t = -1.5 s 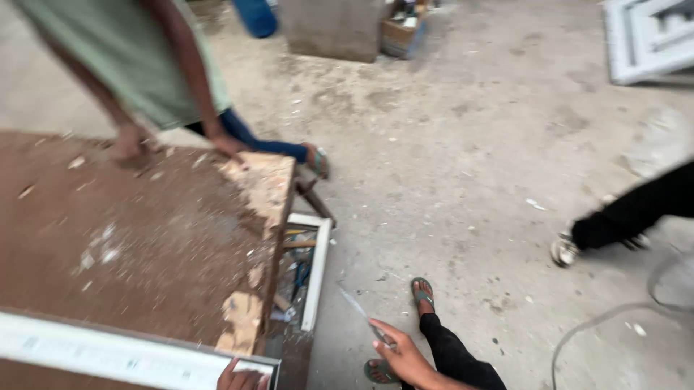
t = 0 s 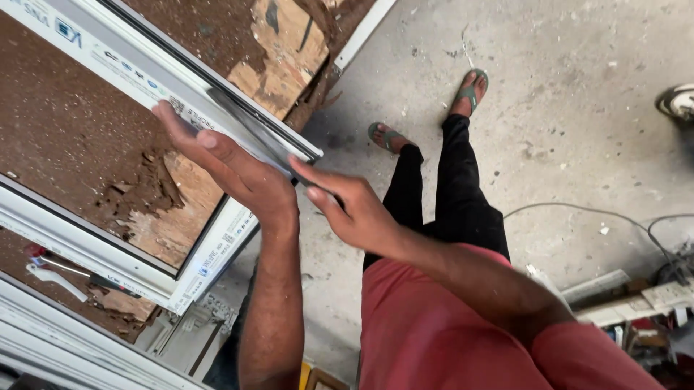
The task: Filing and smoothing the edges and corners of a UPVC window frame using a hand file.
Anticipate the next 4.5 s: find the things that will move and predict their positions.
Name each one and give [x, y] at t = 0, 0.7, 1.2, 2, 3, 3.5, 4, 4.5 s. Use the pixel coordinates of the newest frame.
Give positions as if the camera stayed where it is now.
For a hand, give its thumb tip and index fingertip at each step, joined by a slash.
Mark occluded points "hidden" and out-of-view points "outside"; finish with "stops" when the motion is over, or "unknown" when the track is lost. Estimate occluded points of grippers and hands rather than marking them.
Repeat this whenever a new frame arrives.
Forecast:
metal hand file: [273, 148] [257, 134] [283, 151] [296, 182] [309, 184] [407, 207] [455, 160] [363, 177]
left hand: [205, 142]/[166, 109] [183, 176]/[155, 132] [180, 176]/[150, 132] [180, 172]/[148, 129] [193, 175]/[156, 133] [252, 163]/[232, 125] [328, 206]/[322, 210] [311, 191]/[298, 185]
right hand: [310, 190]/[294, 157] [309, 194]/[294, 160] [312, 195]/[298, 161] [321, 216]/[308, 180] [329, 213]/[315, 180] [431, 238]/[418, 206] [468, 203]/[457, 168] [361, 221]/[367, 181]

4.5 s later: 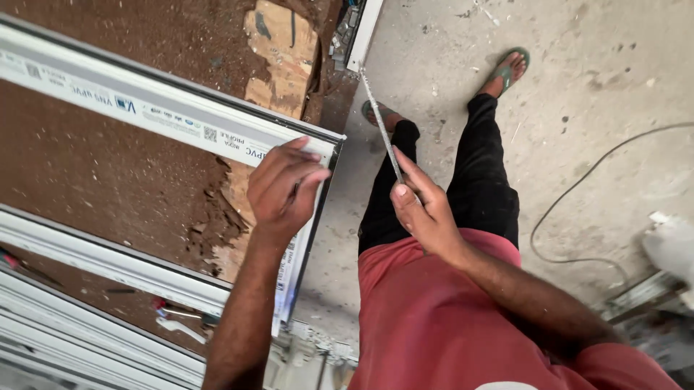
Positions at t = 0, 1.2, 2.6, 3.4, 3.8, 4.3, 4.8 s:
metal hand file: [388, 145] [330, 182] [335, 217] [324, 152] [323, 148] [325, 166] [317, 155]
left hand: [338, 168]/[325, 167] [293, 150]/[295, 113] [295, 162]/[280, 113] [286, 160]/[269, 110] [279, 158]/[257, 103] [284, 168]/[255, 110] [277, 168]/[251, 112]
right hand: [398, 188]/[394, 149] [328, 228]/[336, 197] [335, 242]/[343, 210] [329, 202]/[333, 168] [344, 215]/[347, 185] [340, 210]/[338, 182] [350, 200]/[343, 169]

